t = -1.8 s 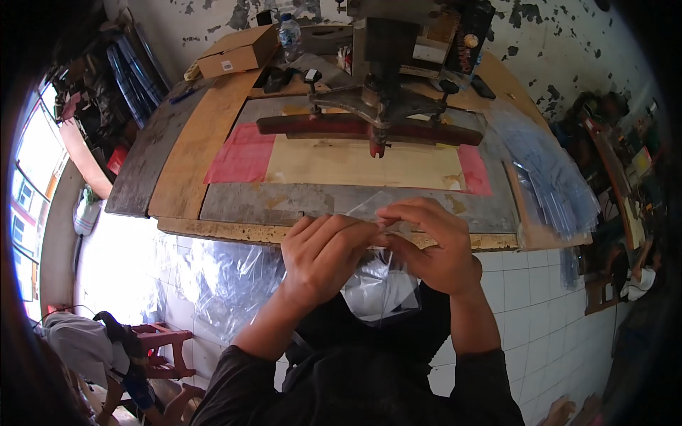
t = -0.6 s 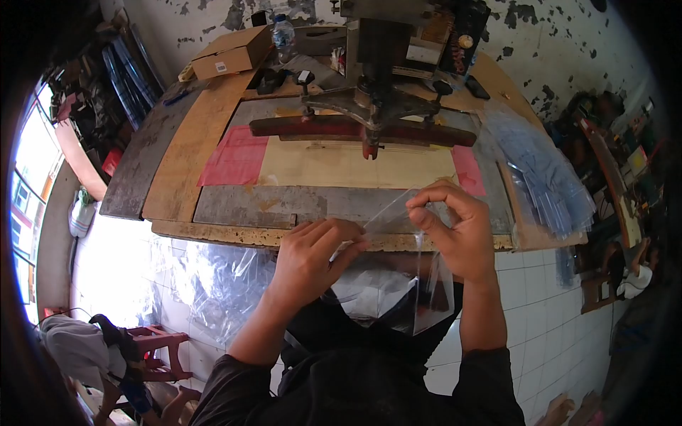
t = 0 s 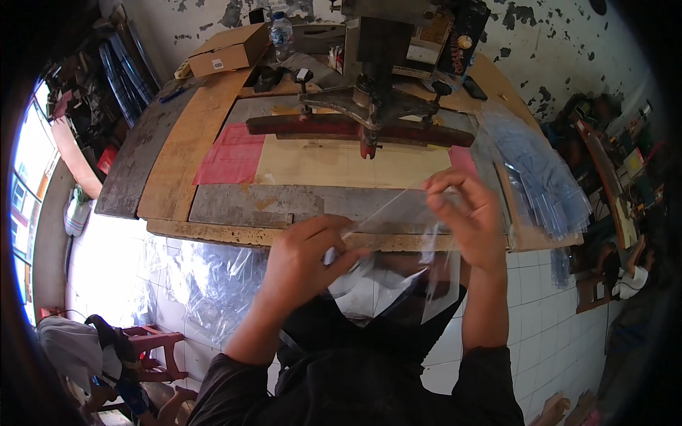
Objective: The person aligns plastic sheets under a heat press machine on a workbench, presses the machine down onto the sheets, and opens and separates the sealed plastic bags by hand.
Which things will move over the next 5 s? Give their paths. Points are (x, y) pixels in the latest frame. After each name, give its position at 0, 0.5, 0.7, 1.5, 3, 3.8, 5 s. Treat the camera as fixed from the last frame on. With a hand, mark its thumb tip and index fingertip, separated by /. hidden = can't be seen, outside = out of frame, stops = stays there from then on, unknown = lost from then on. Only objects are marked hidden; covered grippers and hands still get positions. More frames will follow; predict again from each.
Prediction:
clear plastic bag: (396, 258) (390, 245) (383, 243) (374, 251) (383, 262) (384, 259) (387, 259)
left hand: (356, 251)/(345, 248) (301, 227)/(289, 219) (307, 197)/(297, 175) (309, 221)/(308, 211) (315, 248)/(316, 230) (321, 224)/(323, 206) (323, 223)/(321, 205)
right hand: (428, 199)/(430, 192) (491, 168)/(489, 161) (477, 173)/(474, 168) (448, 193)/(443, 198) (449, 208)/(443, 217) (461, 200)/(452, 208) (467, 199)/(457, 208)

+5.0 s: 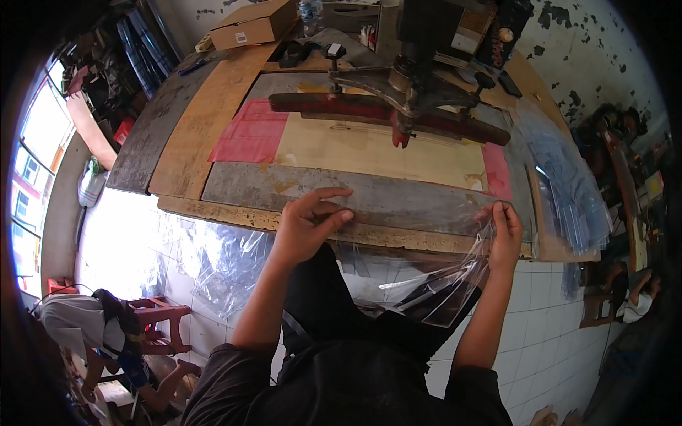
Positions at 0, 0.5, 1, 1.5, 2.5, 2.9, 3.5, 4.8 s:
clear plastic bag: (411, 258) (410, 259) (400, 260) (385, 250) (376, 246) (379, 243) (378, 243) (393, 248)
left hand: (347, 214)/(346, 194) (348, 210)/(346, 190) (304, 174)/(307, 172) (289, 169)/(292, 174) (282, 159)/(287, 160) (282, 162)/(288, 163) (279, 164)/(287, 162) (311, 168)/(313, 171)
right hand: (500, 203)/(488, 210) (501, 204)/(489, 210) (501, 204)/(497, 191) (486, 219)/(479, 211) (473, 210)/(476, 189) (464, 199)/(467, 195) (463, 194)/(462, 187) (479, 179)/(476, 174)

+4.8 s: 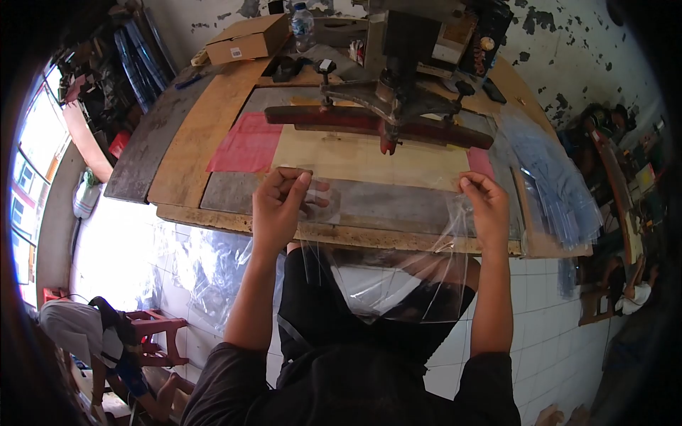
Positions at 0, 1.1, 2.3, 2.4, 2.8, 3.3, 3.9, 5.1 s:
clear plastic bag: (384, 247) (385, 249) (381, 216) (381, 217) (382, 212) (386, 206) (385, 198) (385, 197)
left hand: (305, 174)/(308, 177) (296, 233)/(296, 233) (321, 152)/(321, 148) (322, 152)/(321, 147) (319, 158)/(321, 150) (321, 150)/(328, 142) (323, 148)/(327, 141) (324, 157)/(324, 152)
right hand: (463, 181)/(460, 176) (472, 236)/(468, 234) (440, 161)/(442, 158) (440, 161)/(441, 159) (443, 167)/(441, 163) (449, 170)/(442, 154) stops

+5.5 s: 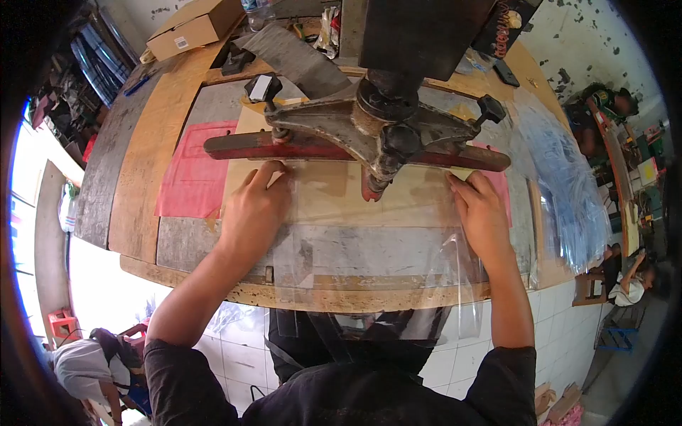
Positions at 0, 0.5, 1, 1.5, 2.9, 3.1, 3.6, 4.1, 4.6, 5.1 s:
clear plastic bag: (371, 251) (372, 252) (374, 255) (372, 272) (375, 276) stops
left hand: (285, 192)/(286, 183) (285, 191)/(286, 181) (277, 205)/(282, 189) (288, 261)/(275, 227) (279, 260)/(276, 241) stops
right hand: (456, 194)/(451, 178) (457, 195)/(452, 177) (457, 193)/(452, 178) (484, 254)/(480, 232) (489, 257)/(487, 239) (488, 256)/(487, 239) (488, 256)/(487, 240) (488, 256)/(487, 240) (492, 257)/(489, 243) (497, 257)/(491, 245)

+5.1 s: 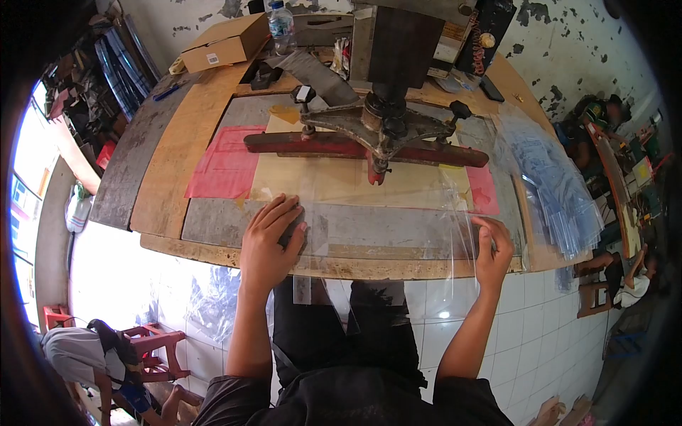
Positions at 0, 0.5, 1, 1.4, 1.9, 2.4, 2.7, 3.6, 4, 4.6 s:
clear plastic bag: (382, 241) (382, 241) (379, 242) (381, 241) (382, 238) (379, 260) (376, 263) (361, 250) (359, 252) (365, 260)
left hand: (300, 226)/(299, 211) (299, 226)/(299, 209) (299, 227)/(297, 211) (299, 229)/(294, 213) (299, 232)/(295, 213) (295, 234)/(293, 211) (289, 218)/(281, 198) (286, 213)/(293, 208) (286, 210)/(291, 202) (291, 210)/(291, 203)
right hand: (482, 227)/(477, 220) (482, 226)/(477, 220) (480, 226)/(475, 221) (467, 211)/(467, 201) (450, 181)/(455, 185) (469, 198)/(465, 201) (481, 226)/(476, 223) (468, 219)/(465, 219) (468, 224)/(467, 221) (464, 226)/(463, 222)

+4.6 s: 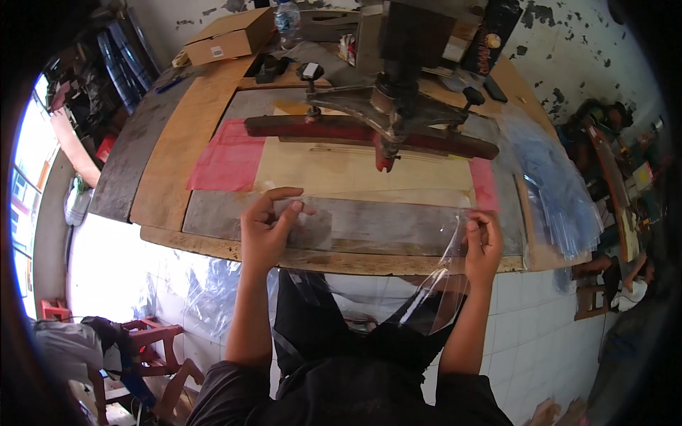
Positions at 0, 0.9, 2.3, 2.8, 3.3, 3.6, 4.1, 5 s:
clear plastic bag: (371, 253) (369, 262) (374, 261) (370, 263) (371, 265) (397, 295) (396, 321) (384, 317)
left hand: (296, 201)/(296, 195) (303, 210)/(300, 198) (305, 211)/(301, 195) (303, 207)/(297, 199) (283, 217)/(279, 201) (305, 295)/(303, 280) (378, 355)/(377, 368) (404, 367)/(397, 369)
right hand: (469, 221)/(468, 218) (470, 218)/(467, 214) (470, 218)/(468, 214) (468, 218)/(463, 213) (473, 255)/(479, 226) (462, 314)/(498, 291) (430, 337)/(471, 345) (427, 328)/(470, 330)

